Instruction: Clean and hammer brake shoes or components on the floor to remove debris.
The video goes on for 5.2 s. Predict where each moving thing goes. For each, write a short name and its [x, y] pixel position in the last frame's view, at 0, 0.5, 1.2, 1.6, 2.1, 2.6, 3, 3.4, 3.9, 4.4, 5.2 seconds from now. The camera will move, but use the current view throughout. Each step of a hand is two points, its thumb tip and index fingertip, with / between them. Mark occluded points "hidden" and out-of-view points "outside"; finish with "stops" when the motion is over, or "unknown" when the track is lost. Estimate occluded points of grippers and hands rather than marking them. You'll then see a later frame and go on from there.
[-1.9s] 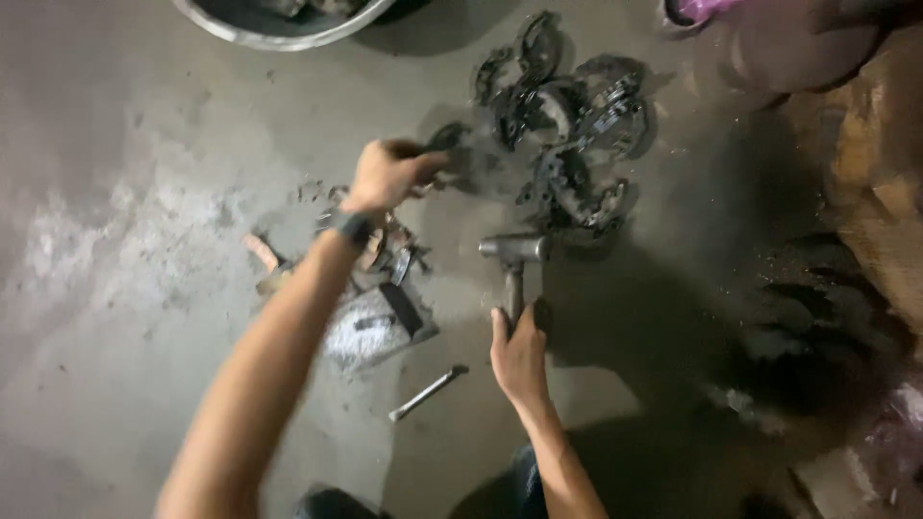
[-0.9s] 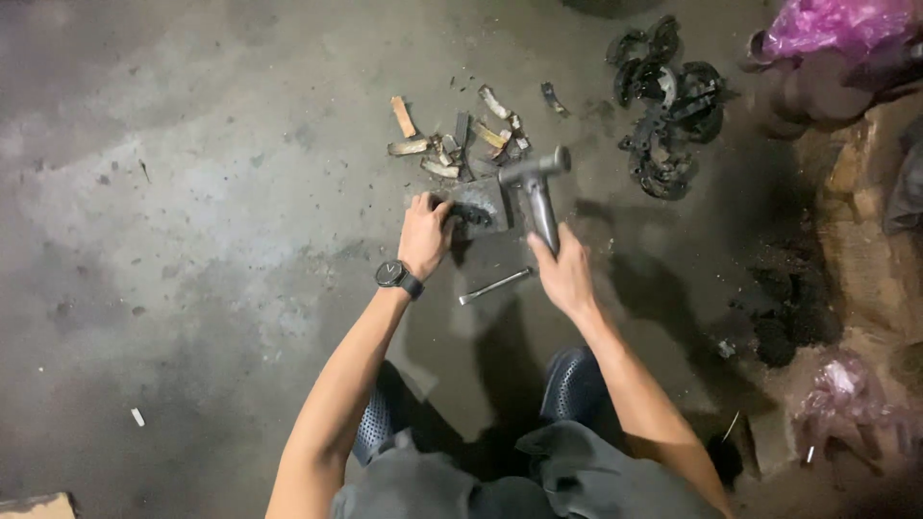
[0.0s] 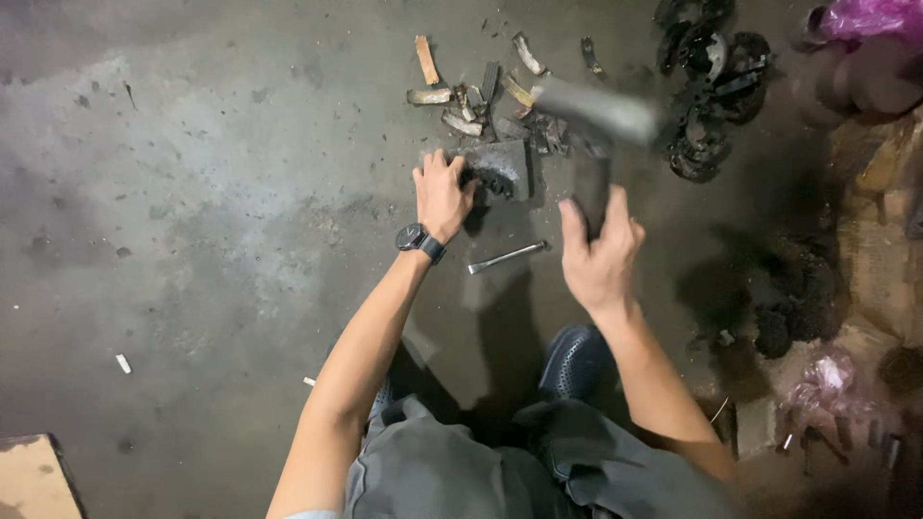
metal hammer: [593, 159] [617, 177] [547, 174] [535, 188] [608, 178] [599, 229] [603, 216] [592, 222] [592, 218] [598, 170] [522, 181]
dark curved brake shoe: [489, 180] [489, 179] [485, 176] [479, 180] [469, 181] hidden hidden hidden hidden hidden hidden
dark curved brake shoe: hidden hidden hidden hidden hidden hidden [716, 133] [706, 119] [574, 109] [481, 168] [483, 178]
left hand: [472, 184]/[462, 168] [473, 185]/[460, 172] [470, 184]/[455, 170] [469, 187]/[456, 172] [464, 188]/[450, 177] outside [628, 119]/[635, 103] [666, 136]/[683, 118] [527, 122]/[523, 115] [456, 178]/[468, 155] [471, 183]/[461, 167]
right hand: [557, 204]/[571, 202] [573, 206]/[582, 203] [538, 216]/[556, 217] [543, 213]/[558, 214] [591, 220]/[599, 222] [584, 250]/[583, 262] [584, 234]/[581, 246] [577, 235]/[578, 247] [575, 240]/[570, 254] [569, 206]/[572, 216] [530, 207]/[554, 217]

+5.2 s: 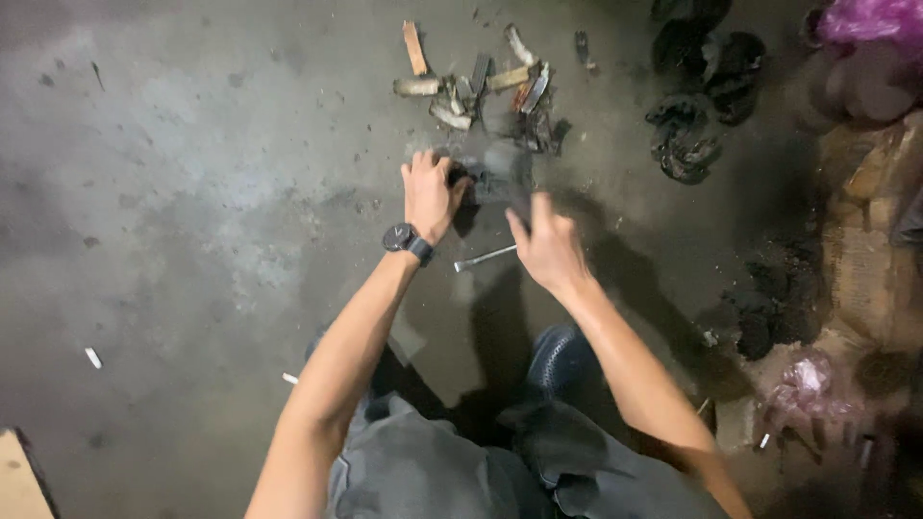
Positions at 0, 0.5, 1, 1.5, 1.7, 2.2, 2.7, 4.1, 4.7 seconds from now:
metal hammer: [512, 185] [528, 199] [595, 177] [587, 218] [612, 203] [586, 213] [605, 206] [550, 197] [536, 193]
dark curved brake shoe: [674, 114] [674, 114] [674, 114] [674, 114] [674, 114] [677, 95] [454, 92] [481, 183] [479, 189]
left hand: [464, 186]/[453, 170] [466, 190]/[455, 176] [465, 199]/[448, 183] outside [607, 62]/[593, 57] [649, 111]/[655, 88] [440, 97]/[431, 89] [463, 192]/[452, 178] [464, 191]/[451, 181]
right hand: [521, 210]/[545, 221] [533, 224]/[550, 224] [579, 219]/[587, 226] [571, 243]/[572, 251] [587, 227]/[584, 240] [572, 233]/[573, 242] [586, 233]/[586, 241] [540, 221]/[555, 219] [529, 235]/[545, 236]

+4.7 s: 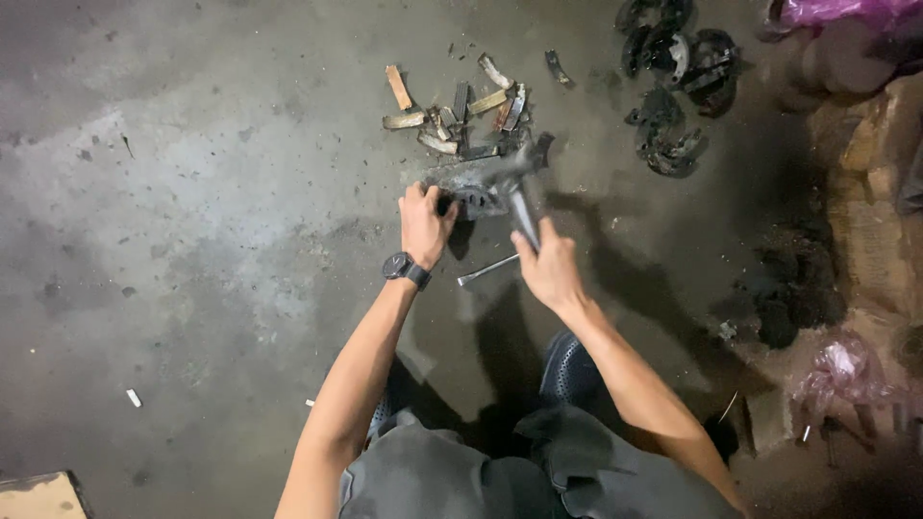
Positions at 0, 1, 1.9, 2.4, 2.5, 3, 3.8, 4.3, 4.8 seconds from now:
metal hammer: [519, 199] [495, 176] [559, 225] [569, 203] [569, 205] [572, 214] [518, 197] [520, 204] [497, 182]
dark curved brake shoe: [467, 200] [457, 190] outside hidden hidden hidden hidden hidden hidden
dark curved brake shoe: [647, 45] [647, 45] [647, 45] [647, 45] [647, 45] [628, 70] [447, 190] [463, 191] [466, 194]
left hand: [454, 204]/[441, 196] [457, 208]/[445, 194] [506, 7]/[492, 20] [572, 114]/[559, 101] [605, 94]/[594, 76] [626, 66]/[615, 70] [434, 205]/[435, 194] [455, 203]/[446, 185] [457, 204]/[444, 190]
right hand: [516, 239]/[532, 239] [500, 226]/[519, 226] [548, 251]/[553, 257] [554, 226]/[561, 235] [555, 228]/[566, 235] [563, 233]/[563, 245] [515, 229]/[523, 238] [521, 235]/[535, 239] [506, 213]/[522, 209]

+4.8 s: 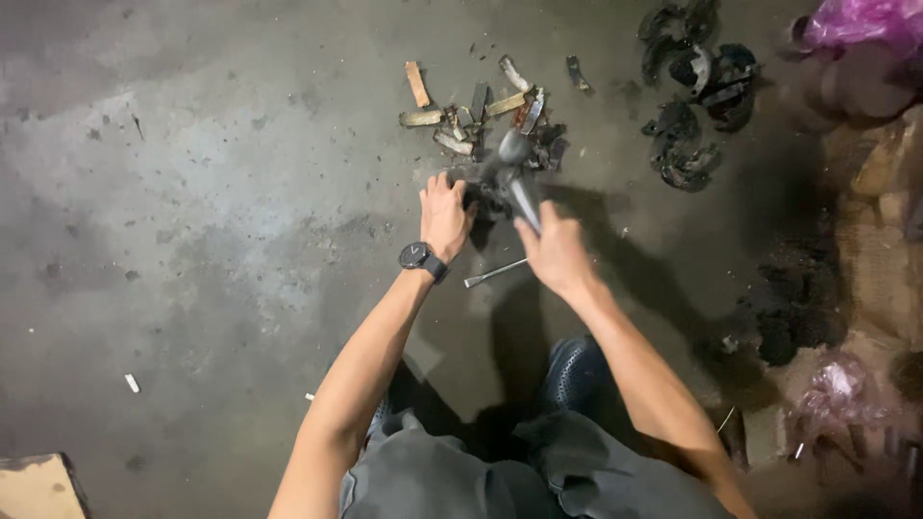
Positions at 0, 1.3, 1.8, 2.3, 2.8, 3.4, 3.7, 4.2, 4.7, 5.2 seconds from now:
metal hammer: [519, 185] [608, 226] [594, 228] [605, 230] [553, 161] [571, 182] [539, 175] [560, 175] stops
dark curved brake shoe: [666, 121] [666, 121] [666, 115] [506, 173] [464, 197] [493, 190] [492, 192] [494, 193] [489, 192] [487, 189]
left hand: [474, 204]/[462, 189] [622, 124]/[611, 106] [637, 139]/[648, 115] [511, 159]/[498, 167] [447, 198]/[445, 192] [477, 196]/[469, 182] [477, 201]/[466, 185] [479, 202]/[463, 193] [475, 200]/[457, 194] [472, 201]/[454, 192]
right hand: [526, 217]/[543, 214] [591, 249]/[589, 260] [582, 253]/[578, 261] [589, 256]/[596, 259] [541, 201]/[546, 204] [550, 225]/[569, 215] [538, 219]/[553, 221] [552, 222]/[564, 219] [551, 223]/[564, 223] [553, 225]/[567, 228]

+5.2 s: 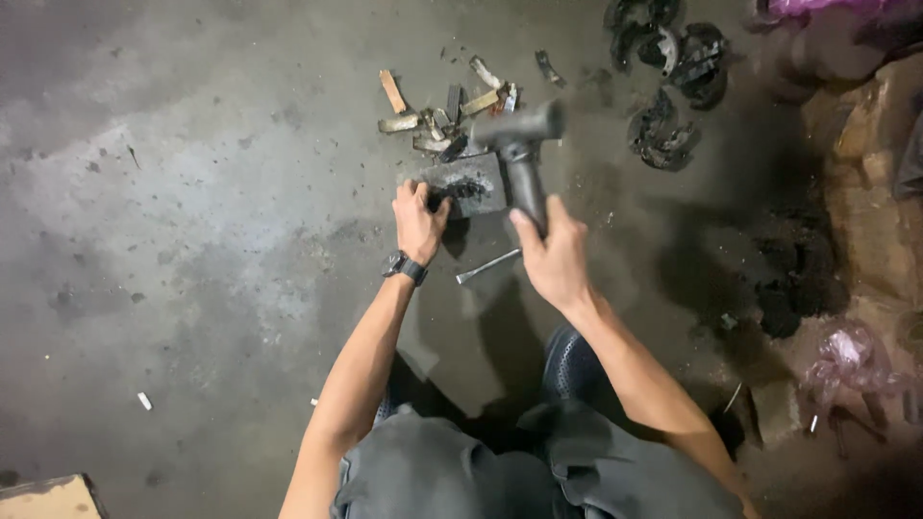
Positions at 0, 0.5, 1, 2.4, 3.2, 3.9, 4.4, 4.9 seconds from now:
metal hammer: [522, 164] [527, 151] [517, 155] [525, 201] [495, 200] [569, 197] [585, 210] [595, 204]
left hand: [448, 202]/[429, 195] [446, 203]/[429, 195] [448, 203]/[433, 188] [457, 219]/[465, 202] [458, 215]/[453, 193] [457, 215]/[450, 196] [484, 141]/[477, 149] [547, 74]/[538, 58]
right hand: [517, 213]/[531, 215] [519, 205]/[531, 208] [513, 213]/[526, 212] [522, 236]/[531, 247] [501, 227]/[515, 222] [557, 220]/[563, 236] [570, 235]/[583, 239] [576, 223]/[570, 237]

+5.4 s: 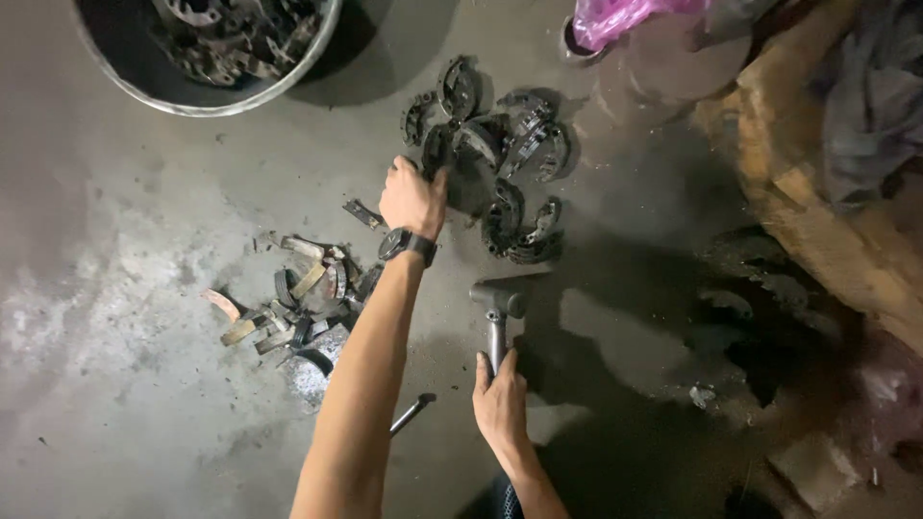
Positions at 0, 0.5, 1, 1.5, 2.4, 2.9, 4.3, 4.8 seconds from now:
metal hammer: [496, 327] [507, 331] [372, 384] [394, 398] [365, 412] [336, 406] [372, 417] [344, 439]
dark curved brake shoe: [434, 150] [357, 233] [252, 432] [306, 400] [302, 406] stops
left hand: [442, 173]/[406, 175] [362, 235]/[354, 239] [279, 413]/[280, 408] [337, 403]/[321, 392] [335, 407]/[323, 402] stops
right hand: [482, 359]/[493, 366] [491, 356]/[508, 354] [384, 417]/[395, 410] [398, 433]/[420, 429] [361, 441]/[378, 430] [341, 438]/[356, 413] [361, 459]/[383, 441] [337, 477]/[354, 454]

